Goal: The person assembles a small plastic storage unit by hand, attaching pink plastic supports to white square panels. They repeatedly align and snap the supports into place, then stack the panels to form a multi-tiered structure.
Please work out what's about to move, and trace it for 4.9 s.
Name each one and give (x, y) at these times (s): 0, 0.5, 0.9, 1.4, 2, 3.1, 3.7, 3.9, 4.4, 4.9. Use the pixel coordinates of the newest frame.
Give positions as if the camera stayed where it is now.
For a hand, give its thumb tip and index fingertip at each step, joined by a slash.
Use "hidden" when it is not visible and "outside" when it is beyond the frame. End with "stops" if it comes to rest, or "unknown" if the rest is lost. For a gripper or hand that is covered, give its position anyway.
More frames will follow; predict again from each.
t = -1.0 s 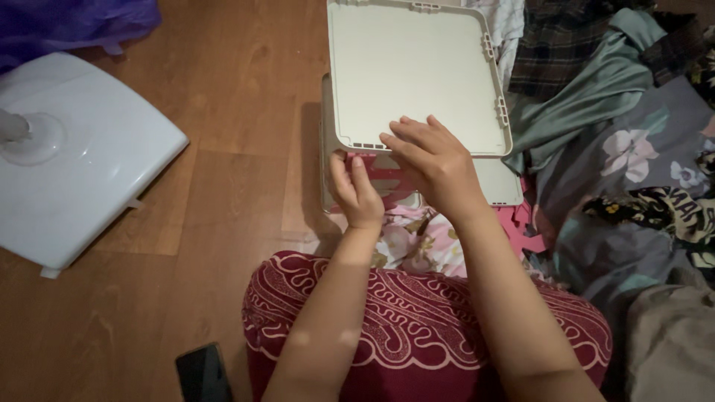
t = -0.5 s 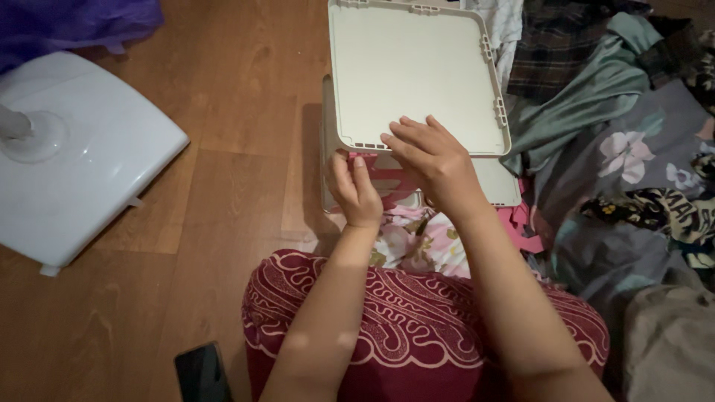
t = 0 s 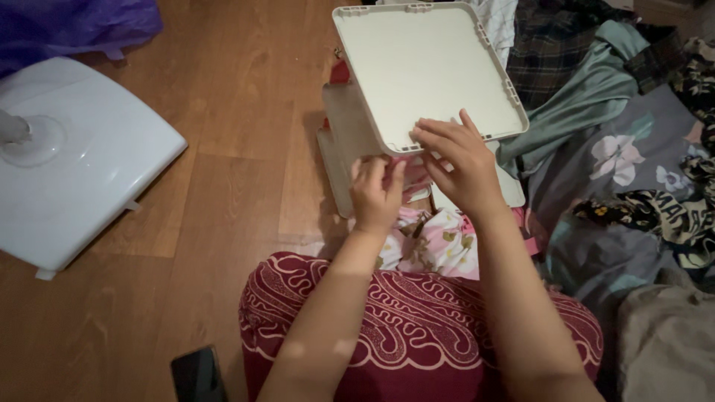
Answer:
white and pink tiered storage unit: (416, 100) (411, 104) (412, 106) (418, 107) (410, 109) (417, 106) (428, 107) (423, 106) (431, 105) (437, 107)
left hand: (401, 163)/(393, 162) (411, 168)/(405, 168) (407, 171)/(400, 169) (416, 176)/(407, 175) (419, 176)/(416, 171) (414, 177)/(398, 186) (414, 177)/(406, 168) (414, 176)/(402, 168) (411, 175)/(403, 169) (429, 179)/(419, 174)
right hand: (426, 155)/(415, 134) (429, 155)/(419, 140) (434, 166)/(429, 138) (457, 74)/(451, 113) (459, 76)/(461, 120) (404, 115)/(404, 146) (516, 79)/(496, 107) (514, 81)/(501, 114) (528, 98)/(514, 126) (454, 158)/(493, 131)

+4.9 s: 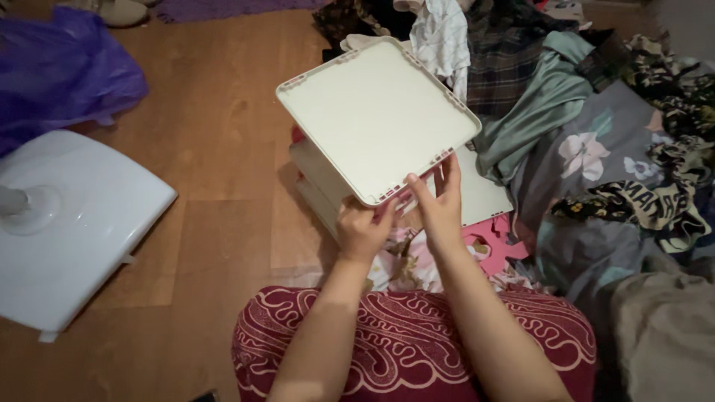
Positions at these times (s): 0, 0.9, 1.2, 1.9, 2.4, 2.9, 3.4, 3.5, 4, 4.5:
white and pink tiered storage unit: (374, 138) (359, 133) (357, 137) (367, 135) stops
pink X-shaped plastic support: (492, 243) (492, 243) (492, 243) (492, 243) (502, 239) (487, 219) (568, 139) (564, 122) (522, 117) (558, 118)
left hand: (394, 201)/(384, 198) (328, 204)/(313, 201) (313, 204)/(308, 202) (375, 218)/(375, 232) (393, 229)/(394, 223) (391, 224)/(391, 218) (388, 210)/(386, 204) (386, 208)/(384, 202) (390, 209)/(388, 202) (432, 184)/(410, 181)
right hand: (414, 179)/(448, 150) (410, 210)/(407, 199) (389, 218)/(395, 199) (433, 196)/(429, 197) (490, 259)/(501, 264) (482, 205)/(485, 209) (535, 178)/(551, 174) (530, 172)/(545, 167) (488, 171)/(493, 164) (499, 170)/(505, 161)

